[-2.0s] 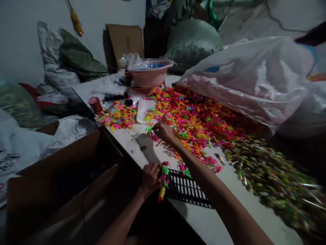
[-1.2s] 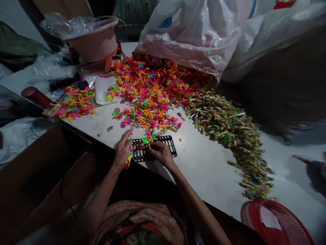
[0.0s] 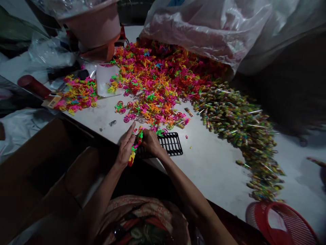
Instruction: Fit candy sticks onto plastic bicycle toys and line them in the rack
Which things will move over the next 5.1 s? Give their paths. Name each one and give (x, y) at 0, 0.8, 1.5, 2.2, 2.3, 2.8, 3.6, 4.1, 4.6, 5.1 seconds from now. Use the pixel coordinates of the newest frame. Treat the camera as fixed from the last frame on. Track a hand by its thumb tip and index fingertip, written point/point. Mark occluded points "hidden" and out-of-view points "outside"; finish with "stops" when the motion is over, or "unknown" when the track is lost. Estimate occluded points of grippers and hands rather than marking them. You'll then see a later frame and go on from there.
pink and green toy bicycle: (160, 131) (162, 127) (144, 152) (139, 158) (139, 158) (139, 158) hidden hidden hidden hidden
pink toy bicycle with red wheels: hidden hidden (183, 122) (184, 122) (189, 129) (193, 130) (144, 133) stops
pink and orange toy bicycle with lime wheel: hidden hidden hidden (175, 127) (175, 127) (175, 127) (175, 127) (177, 131) (148, 154) (152, 156)
left hand: (135, 133)/(135, 122) (140, 139)/(144, 128) (140, 137)/(144, 127) (144, 141)/(145, 128) (145, 141)/(145, 128) (143, 140)/(146, 128) (146, 140)/(149, 129) stops
right hand: (140, 139)/(137, 140) (165, 126)/(161, 127) (141, 155)/(140, 156) (184, 127)/(179, 125) (190, 137)/(183, 132) (186, 137)/(187, 139) (148, 139)/(146, 136) (167, 139)/(168, 141) (145, 153)/(144, 154) (168, 144)/(163, 142)

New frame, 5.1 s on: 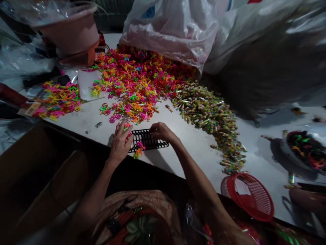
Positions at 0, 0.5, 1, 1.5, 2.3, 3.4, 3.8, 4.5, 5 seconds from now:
pink and orange toy bicycle with lime wheel: (139, 150) (150, 144) (151, 138) (155, 134) (153, 138) (159, 156) (156, 153) (148, 147) (138, 145)
left hand: (132, 135)/(134, 127) (131, 135)/(135, 127) (131, 134)/(135, 125) (155, 141)/(159, 132) (155, 140)/(156, 132) (162, 155)/(160, 150) (160, 152)/(157, 148) (141, 143)/(143, 135) (132, 135)/(134, 125)
right hand: (153, 138)/(148, 137) (150, 139)/(147, 135) (134, 148)/(133, 148) (164, 148)/(165, 145) (166, 146)/(163, 144) (164, 151)/(168, 159) (163, 150)/(168, 160) (149, 150)/(146, 149) (134, 146)/(133, 148)

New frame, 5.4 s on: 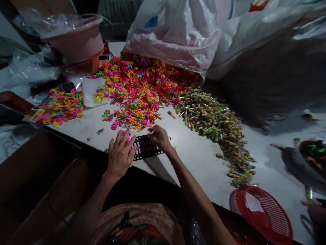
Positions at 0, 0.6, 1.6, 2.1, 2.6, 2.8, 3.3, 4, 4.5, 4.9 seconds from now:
orange toy bicycle: (150, 125) (149, 132) (137, 138) (134, 137) hidden hidden hidden hidden hidden hidden
orange and yellow toy bicycle: hidden hidden hidden hidden (146, 116) (146, 121) (146, 147) (137, 154) (138, 150) (139, 151)
left hand: (134, 146)/(136, 136) (135, 144)/(136, 130) (133, 144)/(135, 130) (135, 144)/(138, 132) (135, 143)/(139, 135) (134, 143)/(139, 134) (134, 143)/(138, 137) (137, 148)/(142, 142) (135, 148)/(142, 145) (138, 150)/(143, 146)
right hand: (147, 136)/(144, 134) (150, 137)/(148, 137) (135, 140)/(135, 141) (136, 142)/(134, 142) (150, 114)/(148, 115) (153, 127)/(152, 128) (138, 153)/(139, 155) (137, 157)/(135, 159) (135, 158)/(134, 159) (135, 162)/(134, 160)

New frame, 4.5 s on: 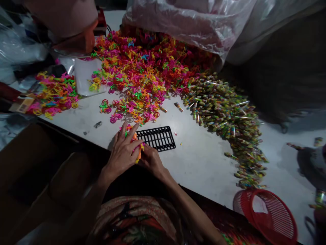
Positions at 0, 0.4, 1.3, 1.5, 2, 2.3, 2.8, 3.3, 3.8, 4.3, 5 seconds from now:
orange and yellow toy bicycle: (139, 153) (140, 153) (137, 166) (137, 166) (137, 166) (137, 166) (137, 166) hidden hidden hidden hidden
orange toy bicycle with red wheels: hidden hidden (179, 119) (186, 116) (147, 131) (146, 135) (136, 133) hidden hidden hidden hidden
magenta toy bicycle: hidden hidden hidden hidden hidden hidden (159, 117) (163, 111) (161, 146) (148, 154) (135, 166)
left hand: (136, 145)/(144, 142) (139, 147)/(145, 143) (141, 145)/(143, 136) (140, 145)/(142, 136) (137, 149)/(137, 132) (138, 149)/(136, 129) (138, 149)/(142, 133) (140, 144)/(141, 131) (139, 144)/(141, 130) (140, 145)/(141, 130) (141, 150)/(140, 134)
right hand: (136, 154)/(135, 155) (136, 158)/(135, 155) (186, 127)/(183, 124) (186, 127)/(185, 124) (150, 140)/(150, 134) (141, 140)/(141, 125) (142, 141)/(137, 124) (167, 111)/(164, 110) (150, 146)/(155, 144) (140, 153)/(140, 155) (156, 127)/(157, 129)

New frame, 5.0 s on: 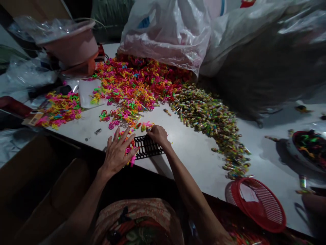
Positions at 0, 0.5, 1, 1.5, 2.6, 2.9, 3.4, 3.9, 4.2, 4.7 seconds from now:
pink and yellow toy bicycle: (147, 127) (146, 136) (131, 135) hidden hidden hidden hidden hidden hidden hidden
orange, pink and green toy bicycle: hidden hidden (134, 123) (141, 122) (144, 135) (146, 145) (136, 152) (133, 154) (130, 155) hidden
left hand: (135, 147)/(134, 135) (133, 149)/(133, 136) (135, 150)/(137, 135) (132, 148)/(136, 136) (129, 146)/(134, 137) (129, 147)/(134, 138) (133, 148)/(134, 134) (134, 150)/(140, 144) (133, 147)/(135, 147) (130, 145)/(133, 145)
right hand: (149, 130)/(150, 132) (138, 143)/(142, 141) (134, 141)/(131, 142) (145, 124)/(145, 125) (139, 142)/(140, 144) (138, 151)/(138, 154) (132, 156)/(132, 159) (133, 156)/(131, 156) (134, 152)/(133, 152) (143, 122)/(141, 123)

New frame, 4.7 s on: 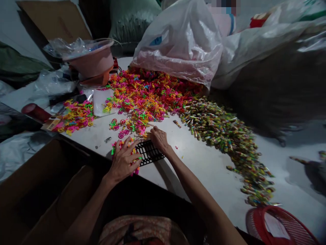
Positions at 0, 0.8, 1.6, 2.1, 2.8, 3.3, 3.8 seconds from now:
orange and pink toy bicycle: (151, 132) (153, 139) (135, 142) hidden hidden hidden hidden
green toy bicycle with yellow wheel: hidden hidden hidden (153, 130) (181, 131) (169, 150) (153, 156)
pink toy bicycle with yellow and red wheels: hidden hidden hidden (148, 132) (174, 134) stops
left hand: (139, 158)/(142, 158) (139, 158)/(141, 159) (140, 158)/(143, 144) (141, 158)/(144, 146) (141, 161)/(145, 150) (141, 160)/(145, 155) (140, 159)/(143, 158)
right hand: (152, 133)/(150, 134) (158, 143)/(157, 143) (139, 146)/(137, 145) (158, 133)/(156, 135) (185, 130)/(181, 130) (171, 152)/(169, 156) (145, 158)/(146, 160)

